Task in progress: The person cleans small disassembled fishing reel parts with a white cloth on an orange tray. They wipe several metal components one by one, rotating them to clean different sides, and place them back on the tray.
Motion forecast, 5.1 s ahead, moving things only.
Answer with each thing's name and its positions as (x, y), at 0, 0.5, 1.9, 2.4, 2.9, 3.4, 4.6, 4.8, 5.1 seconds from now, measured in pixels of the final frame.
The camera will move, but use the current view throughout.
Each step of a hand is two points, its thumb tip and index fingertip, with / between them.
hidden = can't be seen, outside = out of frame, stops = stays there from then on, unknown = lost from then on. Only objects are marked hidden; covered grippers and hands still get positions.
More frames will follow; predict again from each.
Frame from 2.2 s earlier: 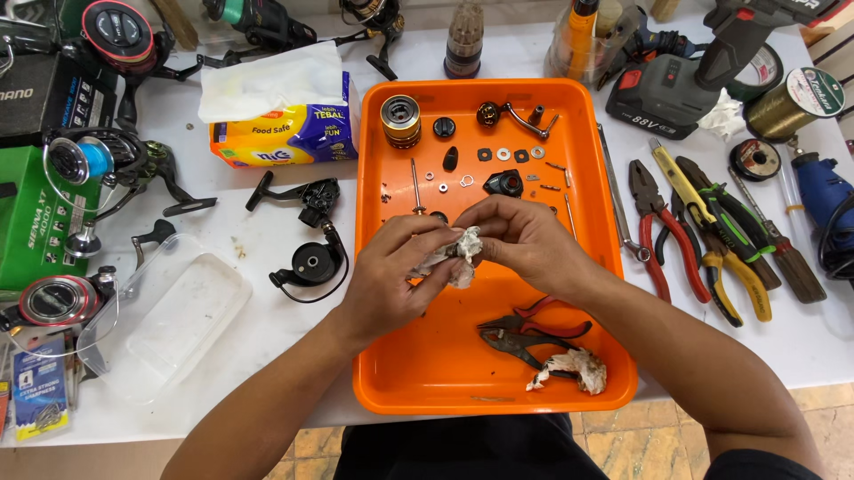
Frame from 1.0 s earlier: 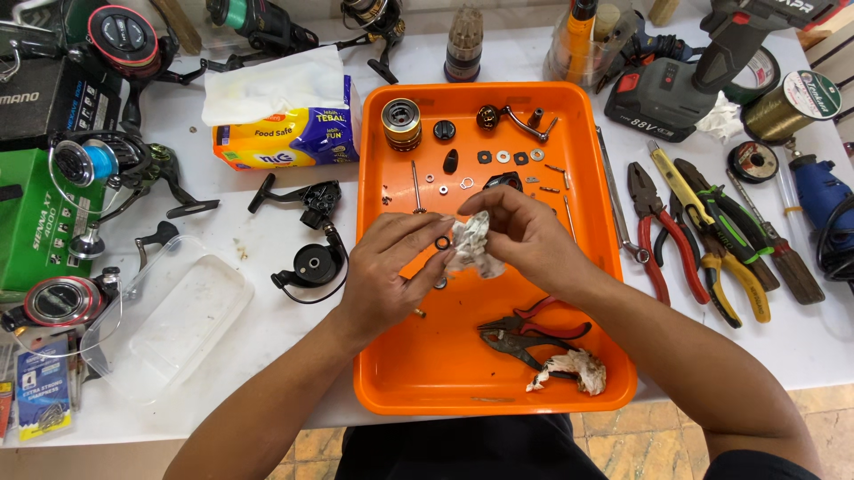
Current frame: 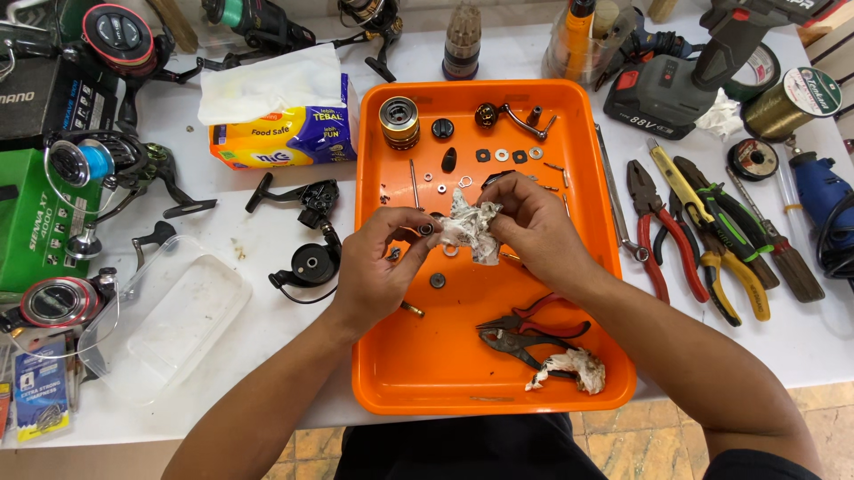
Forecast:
crumpled white cleaning cloth: (470, 225) (472, 225) (448, 232) (443, 229) (449, 231) (452, 231) (444, 224) stops
small dark ring bearing: (426, 229) (438, 234) (430, 241) (422, 242) (425, 238) hidden (501, 247) stops
left hand: (435, 236)/(429, 218) (444, 238)/(444, 228) (433, 248)/(429, 239) (423, 247)/(422, 237) (424, 248)/(424, 239) (446, 237)/(446, 244) (423, 234)/(415, 173) (423, 230)/(419, 178) (426, 234)/(426, 205)
right hand: (489, 221)/(477, 199) (483, 222)/(476, 199) (455, 250)/(446, 226) (465, 260)/(434, 229) (478, 243)/(461, 221) (465, 242)/(452, 227) (501, 219)/(488, 199) (501, 219)/(480, 195) (497, 216)/(487, 205)

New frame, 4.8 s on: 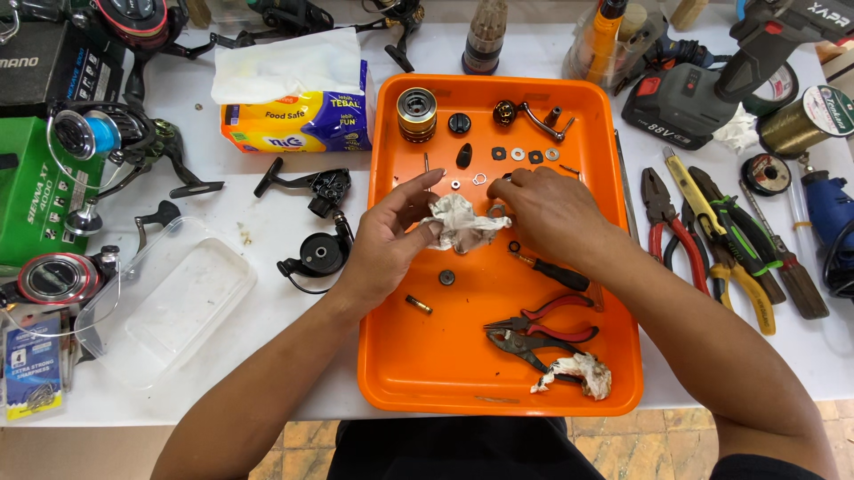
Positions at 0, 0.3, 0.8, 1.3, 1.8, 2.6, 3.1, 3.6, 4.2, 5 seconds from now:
crumpled white cleaning cloth: (463, 223) (460, 219) (447, 225) (455, 242) (443, 233) (455, 229) (456, 229) (456, 231) (463, 227) (464, 235)
left hand: (439, 226)/(438, 172) (440, 229)/(443, 201) (450, 230)/(445, 208) (454, 232)/(444, 218) (439, 219)/(436, 220) (439, 222)/(440, 218) (456, 229)/(452, 229) (447, 224)/(443, 218) (456, 234)/(453, 215) (444, 227)/(442, 218)
right hand: (516, 219)/(496, 193) (512, 216)/(503, 203) (477, 218)/(475, 209) (463, 221)/(462, 223) (448, 243)/(449, 226) (458, 224)/(457, 210) (460, 241)/(461, 228) (457, 236)/(457, 221) (469, 228)/(468, 215) (459, 238)/(460, 224)

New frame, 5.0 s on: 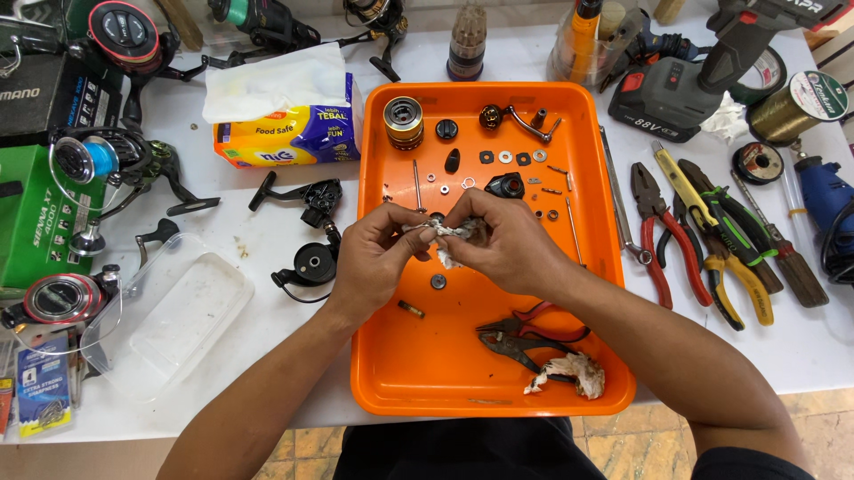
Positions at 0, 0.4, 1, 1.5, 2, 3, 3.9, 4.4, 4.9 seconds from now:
crumpled white cleaning cloth: (451, 239) (444, 245) (438, 251) (441, 247) (425, 233) (452, 237) (574, 134) (560, 148) (472, 203)
left hand: (431, 231)/(429, 223) (435, 229)/(430, 213) (428, 225)/(418, 209) (438, 232)/(425, 210) (398, 208)/(398, 188) (446, 245)/(447, 230) (420, 222)/(410, 180) (367, 196)/(365, 176) (363, 193)/(358, 171)
right hand: (445, 242)/(446, 228) (454, 221)/(447, 213) (445, 235)/(444, 232) (449, 231)/(446, 228) (504, 200)/(500, 204) (467, 235)/(460, 229) (586, 117)/(597, 122) (532, 135)/(553, 145) (465, 210)/(466, 200)

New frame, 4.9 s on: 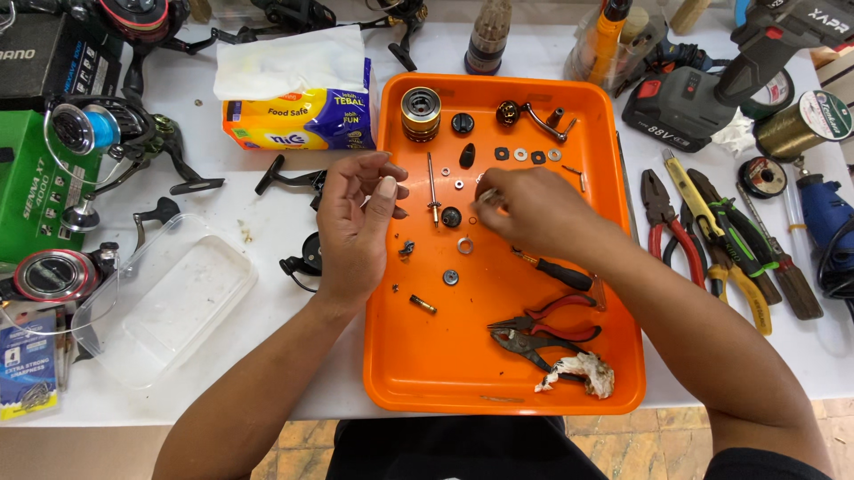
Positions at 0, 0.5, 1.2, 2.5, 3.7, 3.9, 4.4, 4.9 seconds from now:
crumpled white cleaning cloth: (488, 200) (466, 212) (494, 201) (499, 233) (486, 238) (484, 241) (495, 240) (494, 241)
round black reel gear: (451, 216) (447, 218) (452, 212) (458, 227) stops
left hand: (385, 183)/(382, 161) (402, 190)/(404, 175) (454, 231)/(434, 182) (469, 246)/(448, 203) (466, 249)/(457, 213) (466, 253)/(458, 216) (468, 251)/(443, 204) (467, 247)/(437, 193)
right hand: (482, 207)/(482, 197) (452, 232)/(460, 214) (473, 215)/(465, 202) (481, 229)/(473, 222) (483, 226)/(473, 226) (479, 230)/(472, 226) (474, 240)/(480, 226) (479, 223)/(473, 229)

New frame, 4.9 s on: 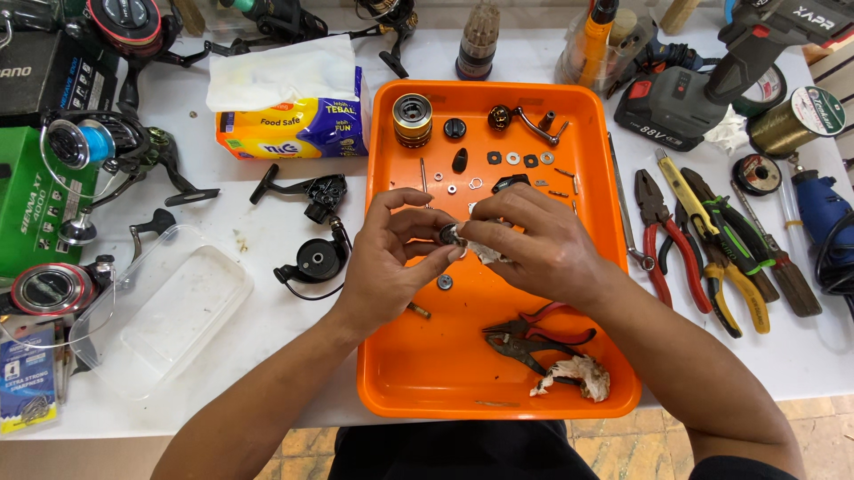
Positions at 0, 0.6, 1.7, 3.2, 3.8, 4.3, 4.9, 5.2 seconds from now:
crumpled white cleaning cloth: (484, 245) (475, 252) (488, 230) (507, 206) (516, 219) (494, 270) (472, 264) (472, 273)
round black reel gear: (450, 233) (446, 228) (446, 226) (478, 288) (480, 282) stops
stained twisted tissue wad: (580, 375) (580, 375) (580, 375) (580, 375) (580, 375) (580, 375) (570, 377) (583, 347)
left hand: (458, 251)/(428, 199) (453, 240)/(409, 211) (456, 245)/(420, 204) (477, 305)/(493, 280) (481, 309)/(488, 283) (490, 278)/(473, 212) (470, 254)/(471, 229) (470, 261)/(461, 245)
right hand: (469, 228)/(462, 234) (474, 228)/(460, 233) (468, 230)/(466, 215) (506, 196)/(500, 177) (517, 214)/(513, 197) (507, 257)/(503, 244) (587, 377)/(579, 365) (586, 355)/(608, 356)

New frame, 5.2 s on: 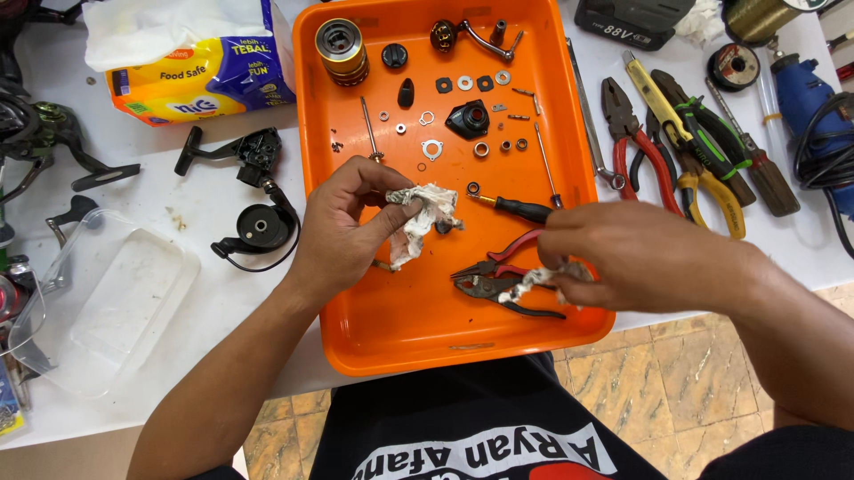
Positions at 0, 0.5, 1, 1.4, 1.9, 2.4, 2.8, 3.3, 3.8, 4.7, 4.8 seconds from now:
crumpled white cleaning cloth: (422, 219) (411, 209) (409, 206) (411, 211) (397, 198) (372, 189) (375, 184) (388, 177) (393, 177) (391, 214) (397, 215)
stained twisted tissue wad: (550, 279) (408, 315) stops
small thin metal wrench: hidden hidden hidden (579, 85) (579, 85) (579, 85) (579, 85) (590, 105) (600, 125) (408, 140) (420, 138)
left hand: (418, 205)/(406, 189) (408, 197)/(402, 174) (386, 203)/(394, 187) (404, 205)/(394, 184) (391, 186)/(387, 168) (366, 173)/(358, 157) (367, 170)/(357, 155) (372, 173)/(356, 142) (377, 168)/(365, 162) (417, 217)/(400, 173) (406, 204)/(400, 175)
right hand: (553, 287)/(576, 284) (503, 203)/(510, 191) (463, 306)/(459, 284) (421, 312)/(428, 294) (674, 84)/(659, 66) (580, 124)/(582, 118) (588, 99)/(591, 90) (578, 110)/(585, 107) (614, 88)/(620, 95) (419, 179)/(424, 189) (423, 179)/(424, 180)

